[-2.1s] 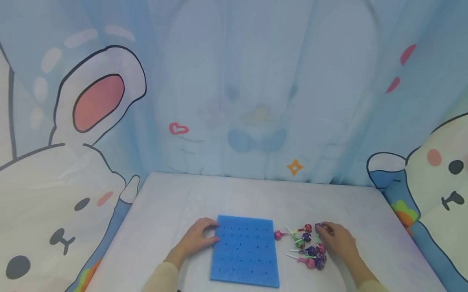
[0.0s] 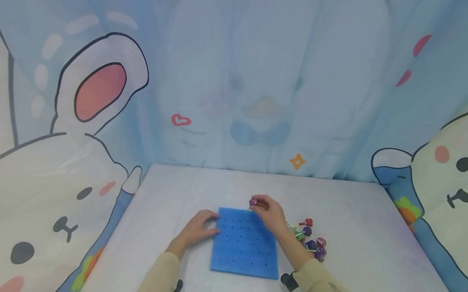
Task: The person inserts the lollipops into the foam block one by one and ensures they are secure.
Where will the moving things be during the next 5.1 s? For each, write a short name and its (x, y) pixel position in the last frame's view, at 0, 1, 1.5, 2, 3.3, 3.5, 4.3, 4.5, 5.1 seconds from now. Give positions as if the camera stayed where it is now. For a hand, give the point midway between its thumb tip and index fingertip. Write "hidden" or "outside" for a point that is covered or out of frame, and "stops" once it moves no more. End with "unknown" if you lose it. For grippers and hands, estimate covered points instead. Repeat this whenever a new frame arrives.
purple and red wrapped lollipop: (252, 204) (231, 210) (228, 212) stops
right hand: (265, 200) (243, 206) (241, 208) (237, 209) (249, 203) (258, 202) (285, 204) (288, 207) (291, 215)

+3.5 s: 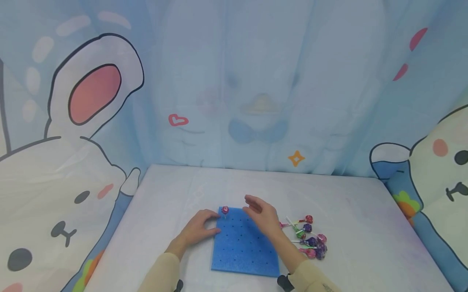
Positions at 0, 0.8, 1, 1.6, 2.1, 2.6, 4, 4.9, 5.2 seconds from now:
pinkish red wrapped lollipop: (283, 225) (283, 225) (283, 225) (283, 225) (279, 225) (278, 225) (270, 201) (254, 199) (249, 201)
right hand: (257, 201) (285, 202) (288, 205) (292, 213) (289, 220) (288, 222) (281, 198) (266, 194) (261, 196)

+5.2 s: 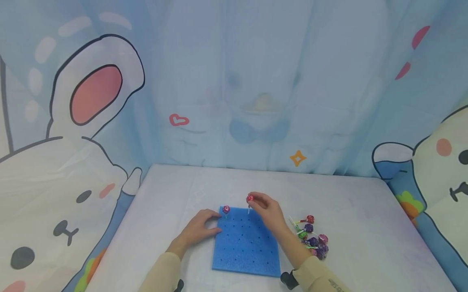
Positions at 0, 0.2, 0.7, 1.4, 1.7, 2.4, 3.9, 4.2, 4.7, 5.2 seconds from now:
pinkish red wrapped lollipop: (249, 200) (246, 203) (243, 207) (243, 211) stops
right hand: (262, 196) (259, 198) (255, 202) (255, 207) (253, 209) (253, 209) (251, 209) (252, 208) stops

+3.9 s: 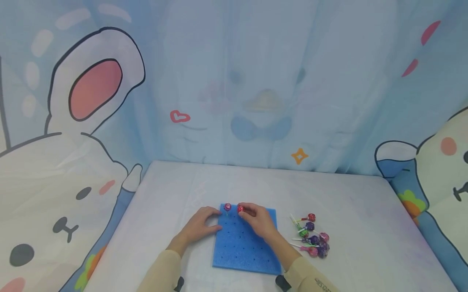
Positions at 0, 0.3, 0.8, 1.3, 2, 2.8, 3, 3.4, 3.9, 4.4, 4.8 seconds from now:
red wrapped lollipop: (310, 217) (310, 217) (310, 217) (310, 217) (310, 217) (310, 217) (310, 217) (310, 218) (309, 218) (309, 207) (304, 200)
right hand: (252, 207) (253, 206) (254, 205) (254, 203) (286, 187) (325, 203) (327, 208) (326, 212) (323, 214) (322, 203) (315, 194)

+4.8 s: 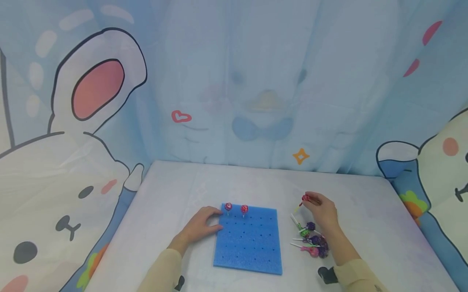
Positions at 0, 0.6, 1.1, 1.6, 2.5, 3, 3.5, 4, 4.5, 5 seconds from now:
red wrapped lollipop: (304, 200) (286, 198) (271, 200) (266, 204) (263, 207) stops
right hand: (316, 194) (297, 192) (284, 196) (278, 199) (273, 204) stops

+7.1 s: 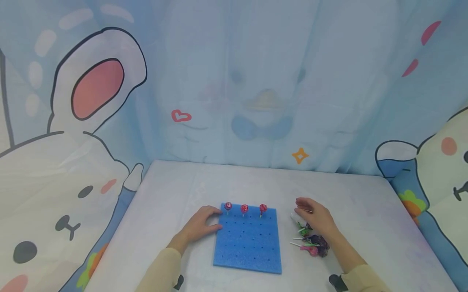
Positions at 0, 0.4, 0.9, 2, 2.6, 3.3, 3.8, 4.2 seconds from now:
dark purple wrapped lollipop: (309, 226) (309, 226) (310, 225) (307, 214) (300, 205) (282, 203) (277, 206) (273, 209)
right hand: (307, 203) (318, 211) (321, 219) (316, 211) (312, 200) (294, 199) (288, 202) (285, 205)

